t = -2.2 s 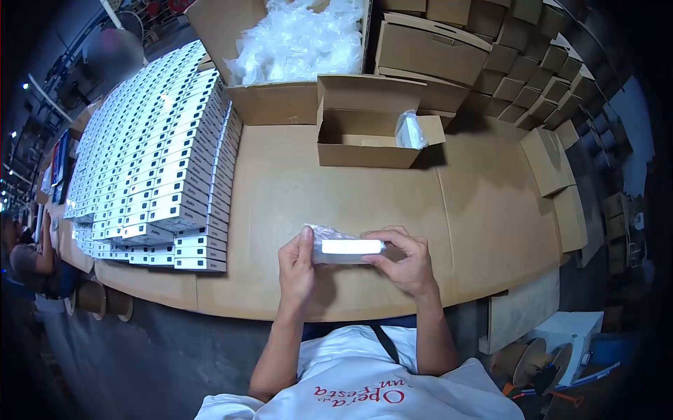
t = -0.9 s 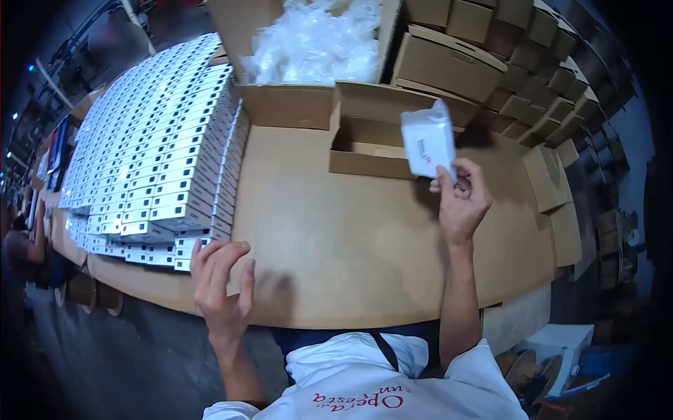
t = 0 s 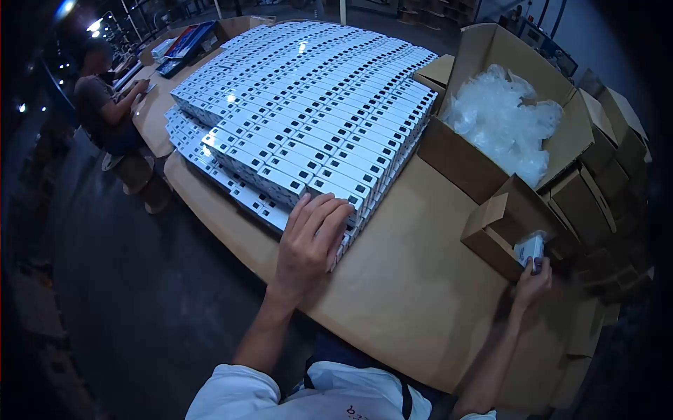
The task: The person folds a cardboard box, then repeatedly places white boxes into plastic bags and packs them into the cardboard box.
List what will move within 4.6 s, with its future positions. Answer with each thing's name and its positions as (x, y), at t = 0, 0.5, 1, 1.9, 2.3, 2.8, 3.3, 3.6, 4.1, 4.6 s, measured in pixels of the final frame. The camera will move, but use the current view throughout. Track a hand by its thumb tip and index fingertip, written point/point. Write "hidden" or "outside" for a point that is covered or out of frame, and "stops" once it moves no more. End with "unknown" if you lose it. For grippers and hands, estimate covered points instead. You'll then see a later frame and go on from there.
white box with logo: (330, 204) (335, 202) (401, 269) (519, 262) (587, 167) (541, 226) (503, 295) (482, 319) (493, 313) (484, 319)
clear plastic bag: hidden hidden hidden hidden (543, 63) (543, 211) (501, 306) (484, 313) (489, 308) (476, 319)
left hand: (341, 229)/(349, 208) (341, 223)/(356, 205) (403, 314)/(420, 306) (543, 115)/(533, 104) (538, 51)/(530, 47) (538, 167)/(535, 171) (511, 292)/(511, 284) (505, 283)/(503, 273) (486, 315)/(479, 304) (477, 337)/(481, 304)
right hand: (533, 259)/(538, 259) (524, 269)/(537, 260) (453, 320)/(441, 285) (523, 278)/(524, 262) (593, 188)/(598, 166) (557, 229)/(543, 236) (501, 315)/(500, 316) (480, 336)/(479, 334) (493, 323)/(490, 319) (484, 336)/(483, 330)

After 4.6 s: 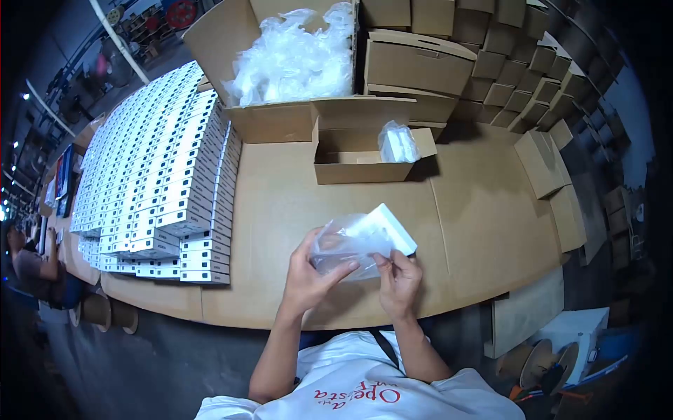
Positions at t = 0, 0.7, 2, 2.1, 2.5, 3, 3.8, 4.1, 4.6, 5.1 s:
white box with logo: (383, 236) (385, 213) (353, 239) (349, 242) (330, 232) (337, 247) (350, 275) (349, 300) (346, 300) (345, 293)
clear plastic bag: (347, 248) (360, 269) (353, 280) (351, 282) (338, 272) (337, 269) (349, 273) (347, 304) (345, 305) (345, 298)
left hand: (356, 265)/(339, 232) (361, 284)/(350, 261) (340, 263)/(343, 251) (333, 259)/(341, 251) (316, 249)/(327, 242) (300, 248)/(316, 230) (306, 247)/(324, 226) (344, 260)/(351, 253) (312, 293)/(325, 277) (324, 321)/(318, 315)
right hand: (374, 257)/(373, 251) (396, 233)/(427, 214) (363, 224)/(375, 213) (364, 227)/(374, 214) (361, 261)/(363, 251) (360, 266)/(365, 257) (359, 271)/(359, 263) (359, 330)/(354, 288) (358, 312)/(362, 299) (369, 314)/(371, 308)

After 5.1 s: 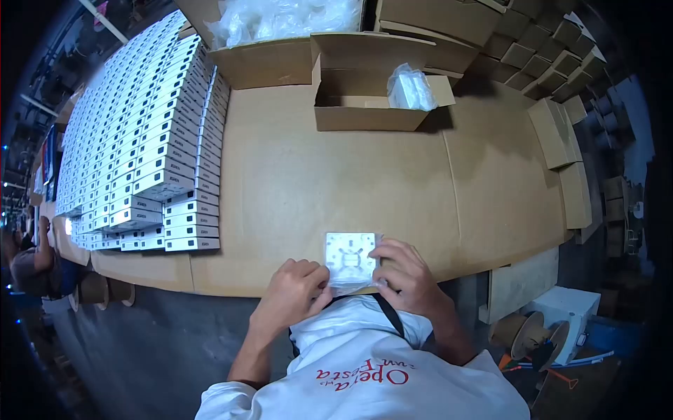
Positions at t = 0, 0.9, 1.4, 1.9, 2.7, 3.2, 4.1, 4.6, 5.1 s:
white box with logo: (351, 258) (351, 211) (351, 223) (351, 225) (350, 222) (415, 75) (394, 95) (399, 88) (399, 88)
clear plastic bag: (351, 264) (347, 206) (348, 218) (348, 221) (348, 222) (416, 70) (393, 91) (399, 85) (399, 85)
white box with logo: (163, 185) (163, 185) (163, 185) (163, 185) (163, 185) (163, 185) (175, 194) (341, 195) (380, 157)
left hand: (327, 290)/(321, 283) (345, 219)/(341, 198) (328, 204)/(338, 203) (313, 199)/(337, 198) (335, 234)/(326, 206) (189, 236)/(177, 220) (162, 217)/(152, 204) (326, 241)/(328, 218) outside
right hand: (378, 282)/(381, 276) (370, 217)/(369, 197) (380, 209)/(373, 198) (367, 232)/(368, 211) (373, 236)/(361, 221) (425, 92)/(431, 83) (398, 116)/(408, 91) (342, 198)/(333, 186) (378, 159)/(364, 159)

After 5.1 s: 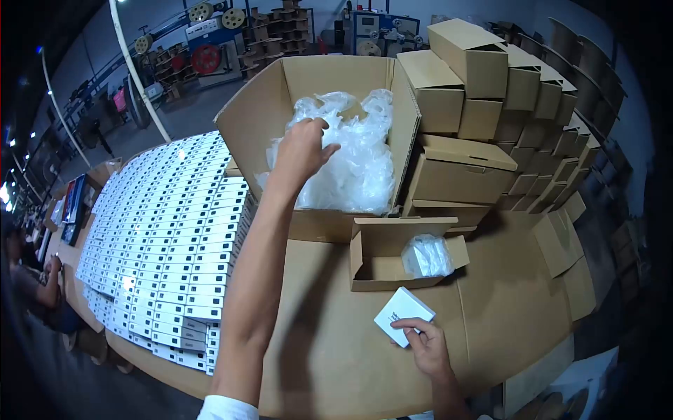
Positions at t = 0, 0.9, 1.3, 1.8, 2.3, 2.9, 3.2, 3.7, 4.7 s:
white box with logo: (404, 316) (356, 197) (425, 303) (409, 342) (412, 344) (412, 352) (419, 348) (419, 352) (408, 354)
clear plastic bag: hidden (334, 233) (362, 348) (372, 366) (386, 370) (369, 370) (380, 356) (385, 366) (380, 377)
left hand: (334, 147)/(326, 137) (302, 230)/(288, 231) (334, 340)/(345, 335) (363, 384)/(357, 369) (385, 376)/(378, 371) (325, 334)/(332, 324) (383, 384)/(368, 359) (378, 388)/(365, 364) (382, 386)/(378, 370)
right hand: (405, 327)/(393, 327) (344, 217)/(343, 203) (400, 341)/(405, 339) (398, 374)/(397, 371) (396, 375)/(399, 369) (396, 382)/(405, 380) (399, 374)/(407, 370) (404, 377)/(406, 375) (430, 373)/(419, 376)

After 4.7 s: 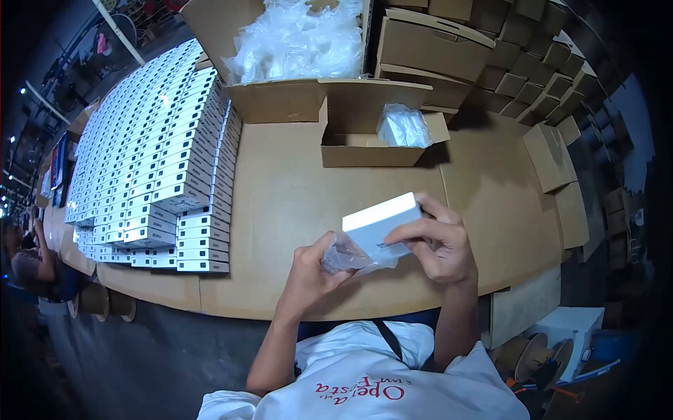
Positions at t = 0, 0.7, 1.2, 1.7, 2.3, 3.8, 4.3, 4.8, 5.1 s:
white box with logo: (383, 228) (360, 209) (365, 207) (358, 216) (340, 213) (357, 238) (348, 243) (350, 245) (360, 242)
clear plastic bag: (352, 255) (362, 256) (352, 252) (357, 263) (345, 252) (351, 236) (342, 238) (344, 242) (355, 240)
left hand: (355, 268)/(349, 245) (363, 265)/(350, 233) (357, 259)/(342, 231) (343, 245)/(341, 234) (311, 230)/(323, 217) (328, 233)/(321, 202) (320, 227)/(333, 230) (306, 226)/(325, 221) (344, 257)/(350, 231)
right hand: (407, 242)/(391, 238) (401, 218)/(367, 201) (413, 210)/(377, 194) (386, 215)/(366, 196) (379, 231)/(380, 222) (361, 253)/(364, 230) (391, 239)/(391, 238) (364, 256)/(363, 237) (370, 254)/(368, 234)

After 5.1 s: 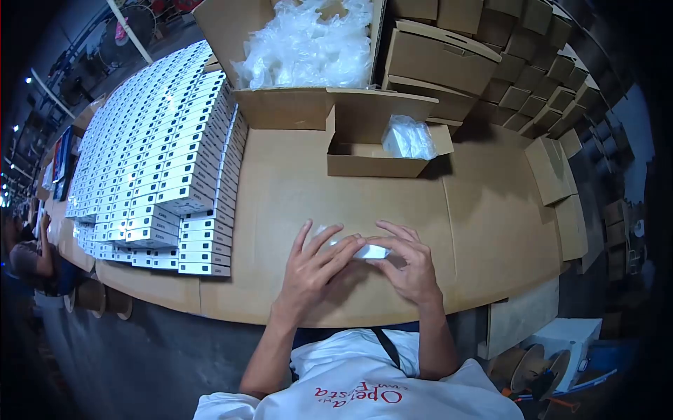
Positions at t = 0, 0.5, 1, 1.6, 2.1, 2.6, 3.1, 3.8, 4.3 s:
white box with logo: (363, 251) (354, 265) (414, 133) (396, 135) (390, 141) stops
clear plastic bag: (359, 249) (352, 265) (412, 128) (395, 131) (390, 138) stops
white box with logo: (186, 198) (186, 198) (186, 198) (186, 198) (188, 207) (288, 225) (381, 189) (357, 7) (356, 98)
clear plastic bag: hidden hidden hidden hidden hidden hidden hidden outside (311, 91)
left hand: (347, 265)/(354, 241) (346, 276)/(342, 234) (269, 255)/(236, 214) (182, 232)/(160, 209) (184, 223)/(170, 202) (274, 263)/(270, 249) (283, 48)/(278, 37) outside (264, 92)/(282, 92)
right hand: (373, 263)/(372, 243) (378, 277)/(371, 265) (427, 166)/(435, 158) (402, 150)/(406, 142) (390, 155)/(398, 148) (305, 257)/(297, 218) (377, 199)/(365, 199) (326, 11)/outside (330, 112)/(336, 109)

